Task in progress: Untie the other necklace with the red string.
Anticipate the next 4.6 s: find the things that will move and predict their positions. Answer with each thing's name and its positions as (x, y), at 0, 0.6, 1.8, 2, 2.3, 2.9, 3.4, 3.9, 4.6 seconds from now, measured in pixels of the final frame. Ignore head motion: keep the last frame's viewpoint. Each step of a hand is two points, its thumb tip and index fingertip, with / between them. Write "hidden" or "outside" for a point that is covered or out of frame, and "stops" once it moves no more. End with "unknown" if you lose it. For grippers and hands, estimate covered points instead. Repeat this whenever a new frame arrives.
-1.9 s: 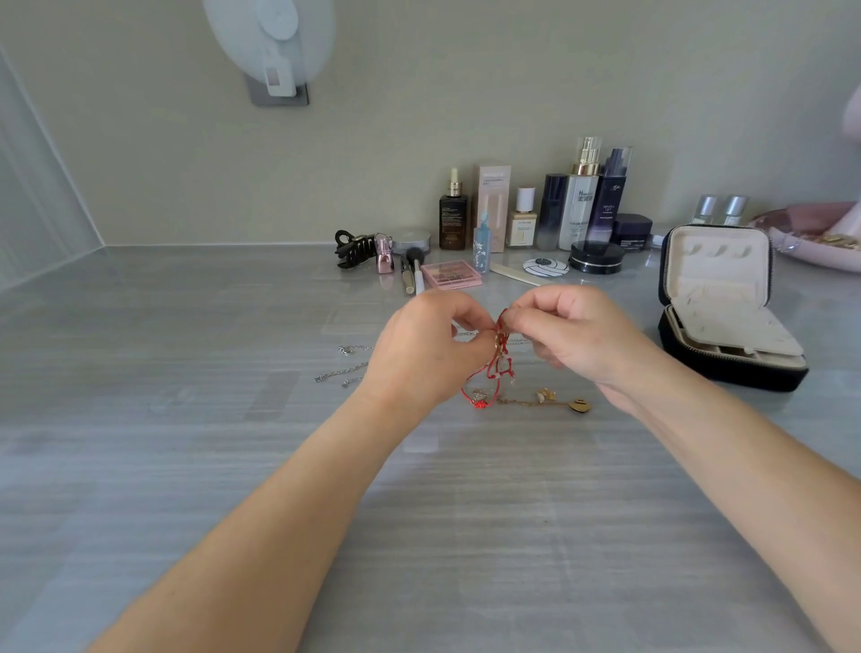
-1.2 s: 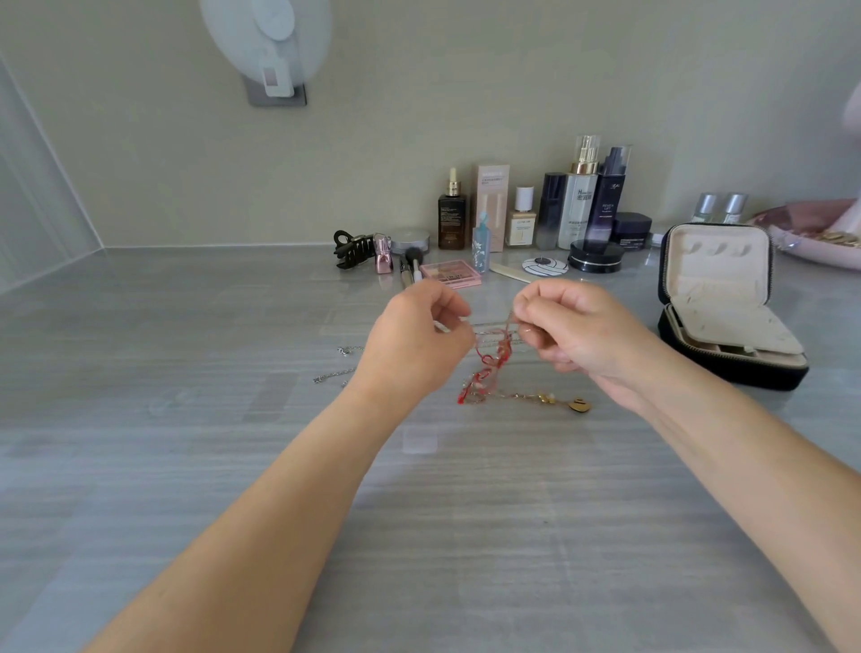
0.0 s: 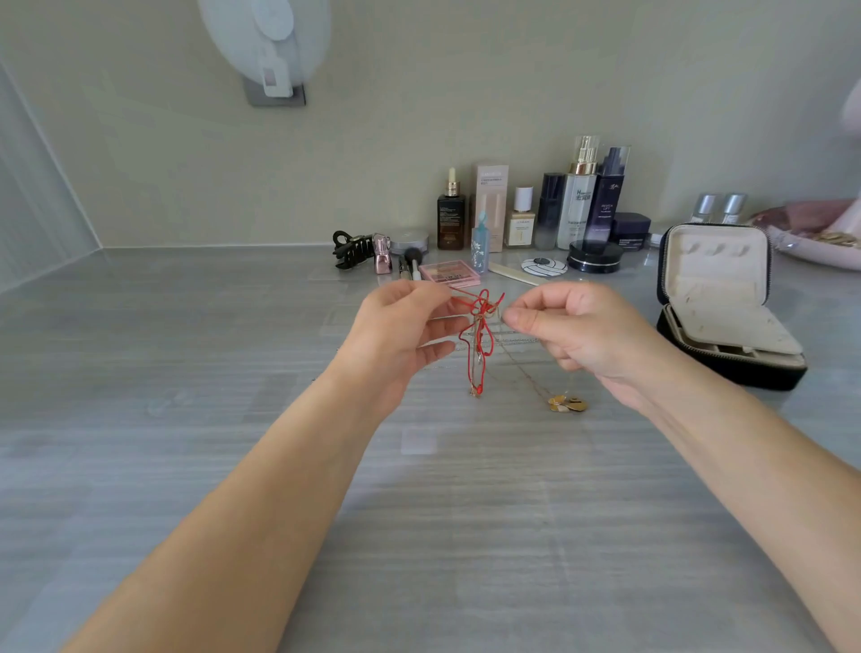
red string necklace tangled with gold chains: (482, 337) (503, 369) (483, 364) (482, 366) (485, 366) (485, 372) (483, 374) (489, 368) (492, 370)
left hand: (453, 291)/(459, 293) (521, 333)/(501, 336) (482, 325)/(483, 329) (483, 319)/(483, 327) (473, 313)/(477, 325) (471, 305)/(478, 321) (464, 299)/(473, 314) (472, 298)/(475, 308) (484, 330)/(481, 335)
right hand: (500, 316)/(508, 321) (501, 312)/(505, 323) (492, 318)/(495, 324) (487, 334)/(487, 335) (491, 325)/(491, 338) (480, 339)/(480, 340) (481, 349)/(479, 353) (487, 333)/(487, 343) (495, 324)/(493, 328)

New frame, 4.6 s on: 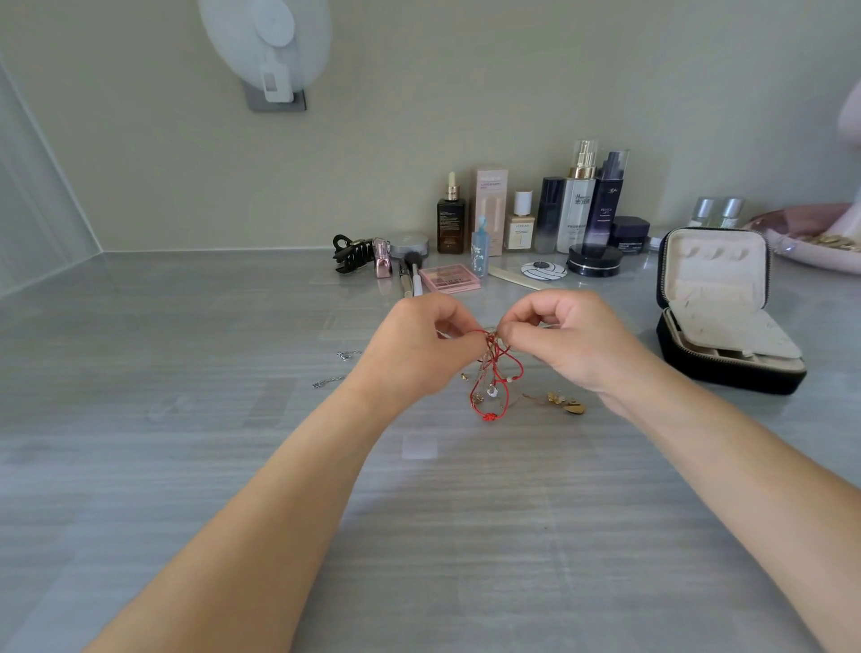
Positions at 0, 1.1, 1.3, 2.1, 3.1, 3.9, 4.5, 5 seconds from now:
red string necklace tangled with gold chains: (492, 374) (461, 363) (459, 366) (460, 370) (473, 370) (479, 384) (478, 379) (482, 375)
left hand: (484, 335)/(481, 340) (462, 317)/(470, 321) (475, 318)/(478, 325) (477, 309)/(488, 319) (450, 302)/(454, 294) (478, 348)/(481, 347) stops
right hand: (495, 328)/(493, 333) (492, 333)/(495, 335) (495, 323)/(497, 331) (472, 351)/(473, 358) (483, 337)/(487, 353) (493, 346)/(495, 348) (489, 346)/(490, 348) (500, 350)/(502, 348)

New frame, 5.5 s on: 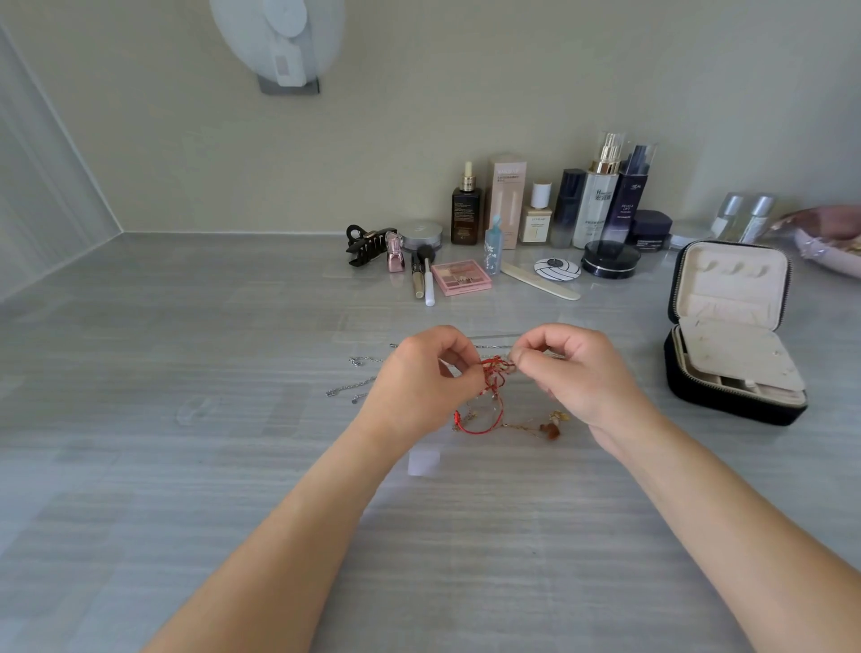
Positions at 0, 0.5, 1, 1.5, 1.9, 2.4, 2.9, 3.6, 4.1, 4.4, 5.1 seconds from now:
red string necklace tangled with gold chains: (492, 386) (493, 393) (488, 368) (485, 366) (487, 383) (487, 365) (465, 379) (466, 380) (470, 362) (477, 374) (479, 375)
left hand: (486, 370)/(483, 366) (494, 364)/(499, 368) (461, 329)/(468, 338) (457, 330)/(460, 342) (494, 354)/(488, 365) (454, 321)/(455, 339) (474, 337)/(457, 347) (472, 336)/(473, 355) (450, 312)/(456, 345) (463, 310)/(474, 350) (466, 314)/(495, 310)
right hand: (509, 353)/(511, 359) (512, 360)/(511, 365) (518, 360)/(517, 364) (516, 355)/(517, 361) (523, 351)/(525, 351) (512, 353)/(517, 355) (517, 337)/(517, 348) (485, 374)/(498, 384) (514, 349)/(514, 365) (509, 352)/(512, 363) (494, 348)/(490, 364)

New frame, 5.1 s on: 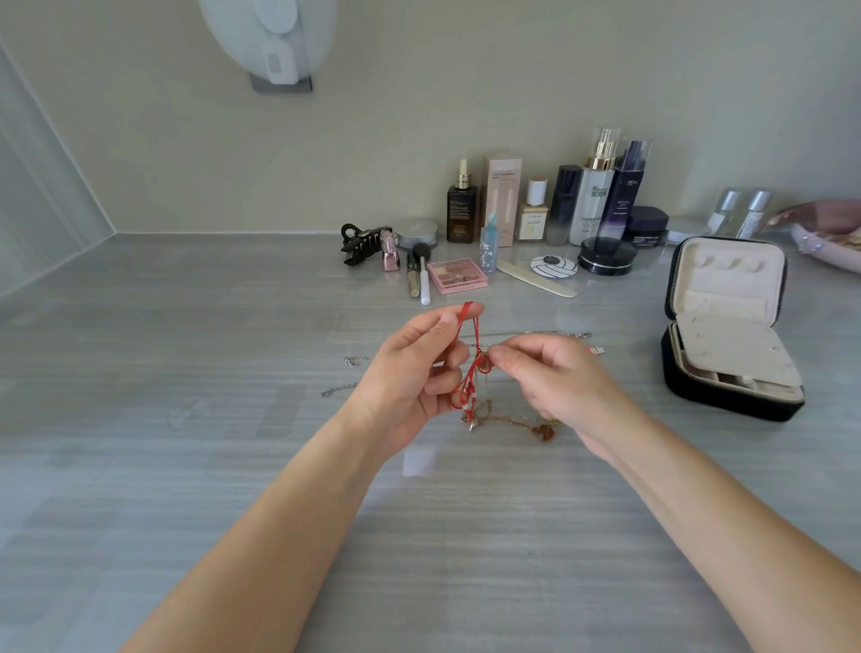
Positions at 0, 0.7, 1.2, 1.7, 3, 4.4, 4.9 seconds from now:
red string necklace tangled with gold chains: (474, 374) (503, 377) (488, 375) (481, 378) (475, 385) (484, 387) (477, 376)
left hand: (460, 312)/(489, 308) (508, 364)/(498, 359) (484, 343)/(489, 351) (482, 341)/(487, 351) (487, 349)/(494, 356) (485, 357)/(493, 358) (477, 341)/(483, 348)
right hand: (489, 346)/(485, 363) (500, 341)/(499, 355) (507, 329)/(506, 351) (493, 360)/(495, 363) (504, 337)/(505, 328) (502, 350)/(501, 362) (508, 345)/(499, 342)

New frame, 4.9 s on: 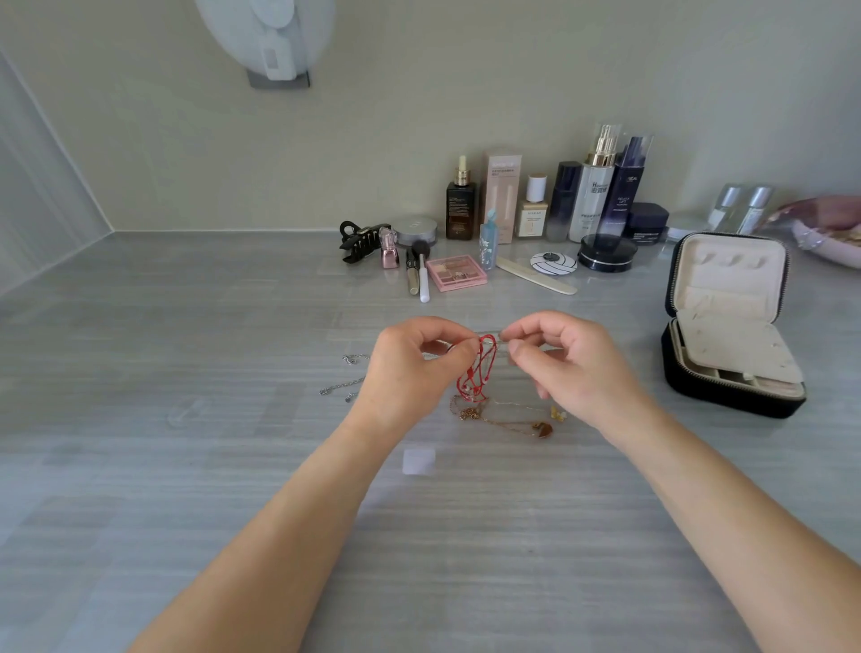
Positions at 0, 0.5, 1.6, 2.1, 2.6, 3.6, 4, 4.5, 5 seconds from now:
red string necklace tangled with gold chains: (476, 373) (471, 372) (464, 388) (463, 387) (462, 387) (468, 388) (466, 388) (468, 389) (464, 382)
left hand: (477, 339)/(482, 345) (466, 336)/(475, 348) (479, 343)/(484, 358) (477, 340)/(480, 358) (474, 339)/(481, 360) (479, 345)/(485, 367) (479, 346)/(488, 362) (482, 352)/(488, 369) (470, 332)/(479, 353)
right hand: (507, 343)/(498, 339) (498, 350)/(501, 352) (498, 347)/(485, 346) (502, 351)/(498, 357) (533, 332)/(532, 334) (525, 334)/(541, 329) (531, 340)/(551, 334) (530, 342)/(556, 339) (495, 368)/(498, 372)

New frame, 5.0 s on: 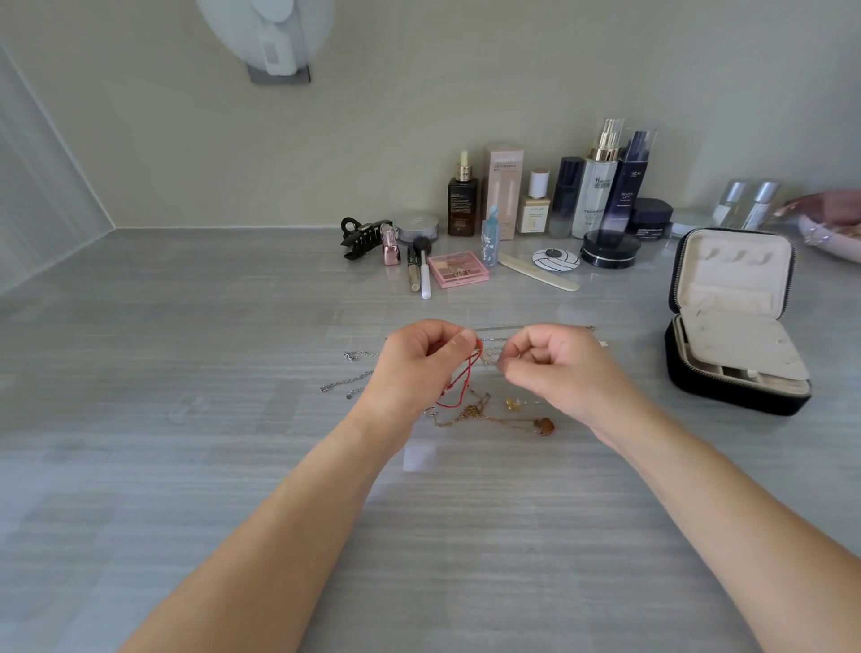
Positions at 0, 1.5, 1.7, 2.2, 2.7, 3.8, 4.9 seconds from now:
red string necklace tangled with gold chains: (465, 378) (469, 382) (465, 378) (474, 381) (497, 401) (471, 387) (470, 373)
left hand: (472, 328)/(480, 350) (481, 330)/(492, 372) (478, 325)/(488, 365) (483, 338)/(495, 332) (449, 315)/(454, 321) (487, 337)/(492, 357) (480, 336)/(487, 347)
right hand: (496, 364)/(500, 369) (519, 318)/(499, 339) (510, 327)/(496, 350) (505, 339)/(482, 346) (503, 350)/(499, 352) (483, 361)/(483, 360) (499, 347)/(499, 350)

